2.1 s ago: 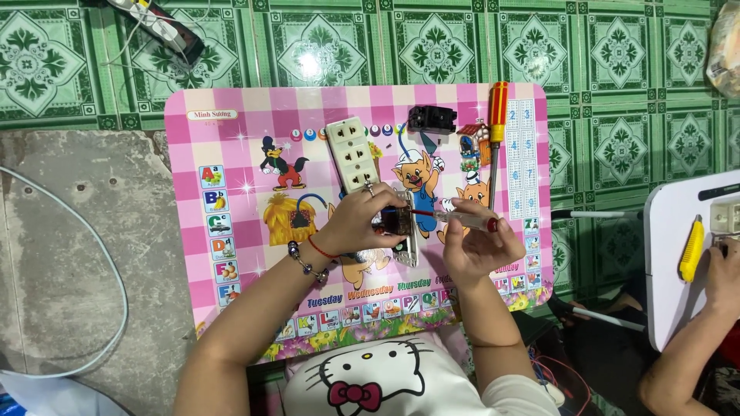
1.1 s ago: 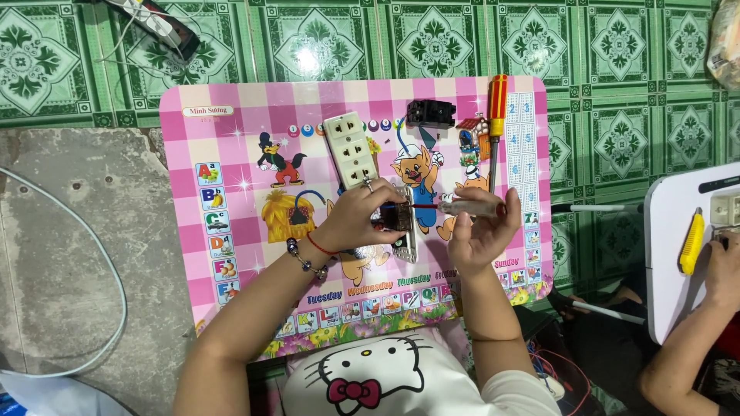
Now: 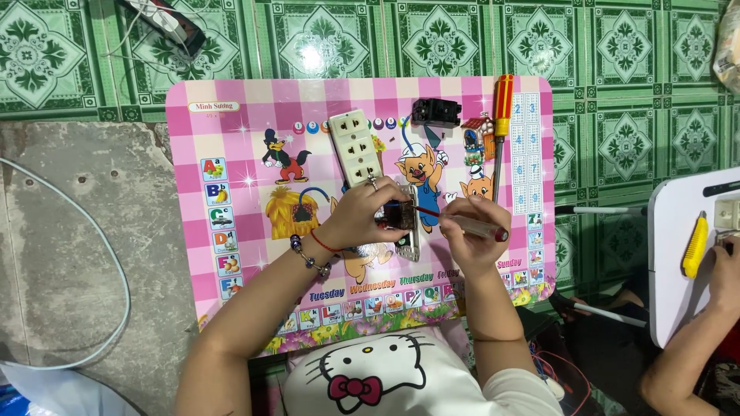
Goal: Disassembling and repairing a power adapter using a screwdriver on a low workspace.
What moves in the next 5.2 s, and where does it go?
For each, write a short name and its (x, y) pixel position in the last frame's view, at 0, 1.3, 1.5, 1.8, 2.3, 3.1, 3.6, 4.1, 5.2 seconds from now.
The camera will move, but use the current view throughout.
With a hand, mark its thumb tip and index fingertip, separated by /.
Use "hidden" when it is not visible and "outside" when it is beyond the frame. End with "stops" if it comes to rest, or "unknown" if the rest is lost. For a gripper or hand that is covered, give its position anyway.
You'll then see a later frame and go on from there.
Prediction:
clear tester screwdriver with red cap: (465, 223) (477, 217) (469, 216) (466, 217) (465, 213) (463, 208) (472, 212) (460, 209) (461, 206)
right hand: (439, 218)/(470, 201) (479, 206)/(481, 209) (466, 205)/(469, 209) (450, 207)/(464, 209) (444, 206)/(457, 199) (435, 200)/(442, 202) (452, 202)/(459, 204) (434, 201)/(449, 202) (432, 202)/(445, 201)

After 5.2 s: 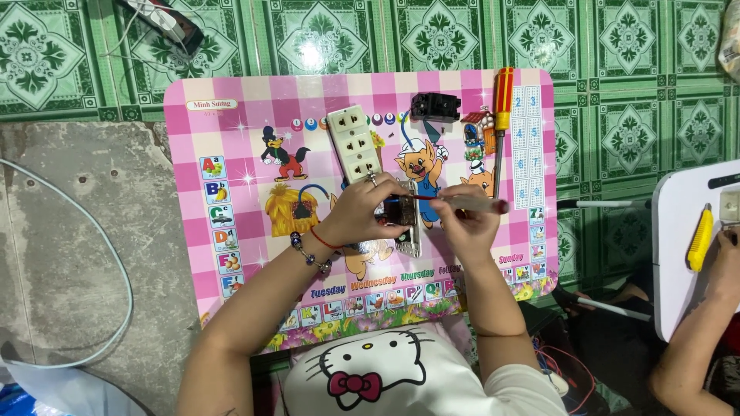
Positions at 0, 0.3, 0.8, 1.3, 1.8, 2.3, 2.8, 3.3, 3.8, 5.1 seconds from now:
clear tester screwdriver with red cap: (462, 202) (477, 201) (464, 202) (467, 204) (465, 208) (465, 204) (471, 208) (467, 205) stops
right hand: (433, 198)/(446, 196) (461, 194)/(457, 195) (440, 195)/(446, 197) (442, 196)/(450, 193) (436, 203)/(451, 201) (448, 199)/(442, 198) (450, 196)/(453, 201) (443, 195)/(450, 198) (432, 207)/(441, 200) (434, 205)/(440, 197)

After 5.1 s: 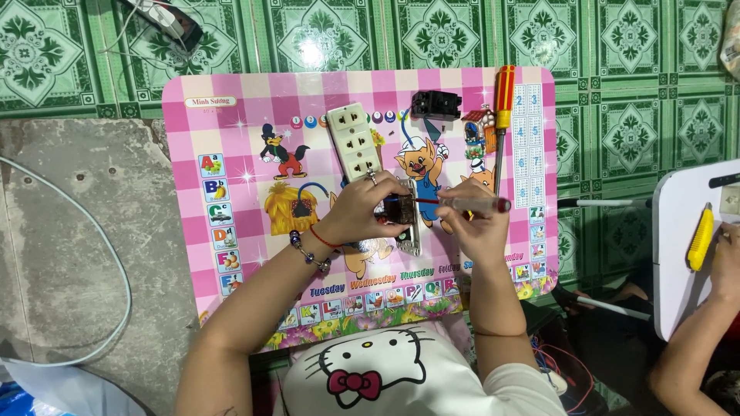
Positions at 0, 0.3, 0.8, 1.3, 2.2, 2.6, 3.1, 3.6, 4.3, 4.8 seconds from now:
right hand: (435, 204)/(441, 197) (439, 199)/(444, 193) (446, 201)/(439, 195) (440, 196)/(446, 196) (462, 201)/(447, 199) (452, 195)/(441, 200) (449, 195)/(440, 199) (463, 189)/(459, 193) (456, 188)/(456, 192) (437, 201)/(443, 196)

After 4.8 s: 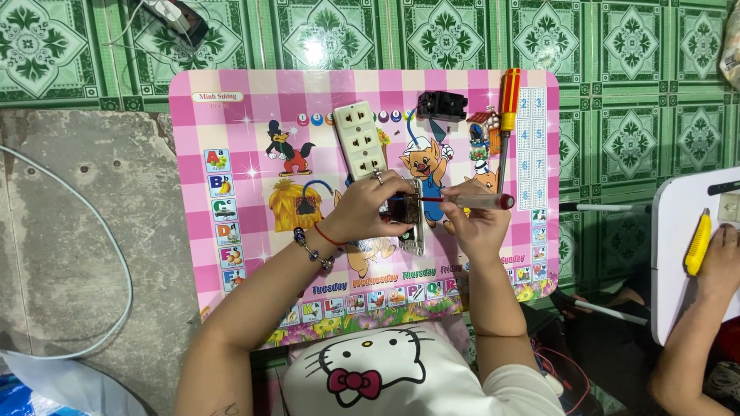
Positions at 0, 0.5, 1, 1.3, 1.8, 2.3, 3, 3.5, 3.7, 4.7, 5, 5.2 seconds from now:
clear tester screwdriver with red cap: (467, 200) (469, 199) (471, 205) (471, 208) (476, 207) (431, 213) (426, 218) (425, 220) (428, 219) (464, 201) (546, 235) (552, 230)
white three-outlet power strip: (360, 140) (360, 140) (360, 140) (360, 140) (360, 140) (360, 140) (360, 140) (360, 140) (360, 140) (342, 134) (340, 132) (336, 128)
left hand: (409, 223)/(412, 193) (409, 223)/(413, 194) (410, 223)/(414, 194) (410, 223)/(415, 195) (409, 222)/(413, 188) (409, 222)/(413, 190) (409, 221)/(414, 190) (410, 223)/(415, 189) (411, 223)/(416, 189) (408, 199)/(394, 178) (402, 189)/(392, 178) (401, 185)/(391, 176)
right hand: (441, 202)/(447, 198) (446, 200)/(442, 196) (448, 203)/(449, 202) (448, 198)/(449, 203) (476, 203)/(468, 195) (419, 202)/(419, 195) (416, 202)/(419, 197) (420, 204)/(420, 200) (423, 203)/(418, 197) (447, 215)/(453, 202) (541, 242)/(554, 246) (544, 235)/(555, 239)

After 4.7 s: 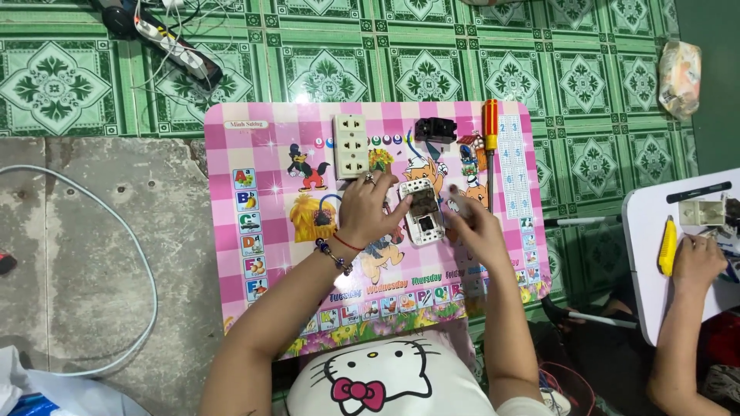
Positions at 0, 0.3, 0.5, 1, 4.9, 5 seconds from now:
clear tester screwdriver with red cap: (457, 203) (530, 239) (535, 236) (545, 198) (567, 206) (566, 208)
white three-outlet power strip: (350, 146) (348, 144) (344, 142) (342, 122) (361, 123) (361, 123)
pink cartoon folding table: (377, 222) (375, 222) (376, 224) (376, 206) (390, 202) (386, 204)
left hand: (410, 199)/(396, 183) (404, 191)/(394, 183) (403, 189)/(394, 183) (398, 166)/(390, 162) unknown
right hand: (443, 216)/(447, 206) (526, 245)/(537, 247) (527, 239)/(537, 242) (534, 200)/(541, 201) (547, 196)/(550, 200) (543, 199)/(547, 203)

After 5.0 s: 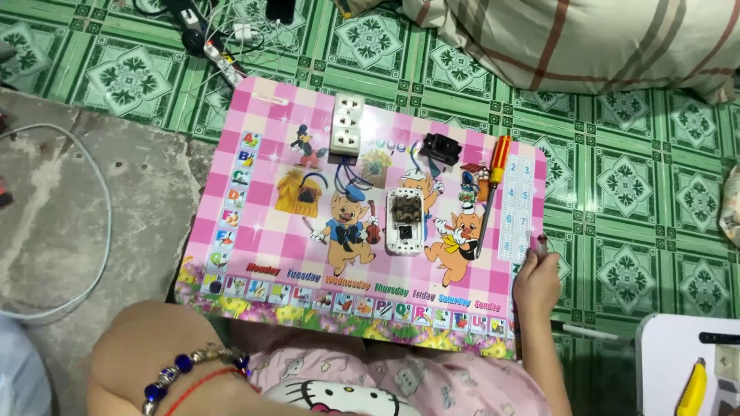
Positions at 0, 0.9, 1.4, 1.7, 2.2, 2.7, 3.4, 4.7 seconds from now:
clear tester screwdriver with red cap: (542, 246) (426, 224) (422, 185) (425, 190) (432, 206) stops
white three-outlet power strip: (346, 125) (346, 125) (346, 125) (346, 125) (346, 125) (346, 125) (312, 138) (283, 199)
black circuit breaker: (441, 149) (441, 149) (441, 149) (441, 149) (441, 149) (441, 149) (441, 149) (377, 180)
pink cartoon folding table: (365, 221) (362, 197) stops
short blue wire piece: (316, 174) (316, 174) (322, 237) (335, 242) (360, 251) (385, 260) (413, 218) hidden
left hand: outside/(417, 385) (312, 167)/(311, 163) (328, 226)/(324, 220) (329, 239)/(331, 232) (370, 281)/(371, 272) (374, 234)/(376, 232) (343, 184)/(337, 149) (352, 221)/(347, 215)
right hand: (532, 256)/(537, 262) (433, 258)/(448, 254) (418, 247)/(420, 247) (420, 245)/(421, 246) (388, 289)/(384, 296) (410, 269)/(401, 271) (404, 237)/(412, 208) (381, 194)/(381, 169)

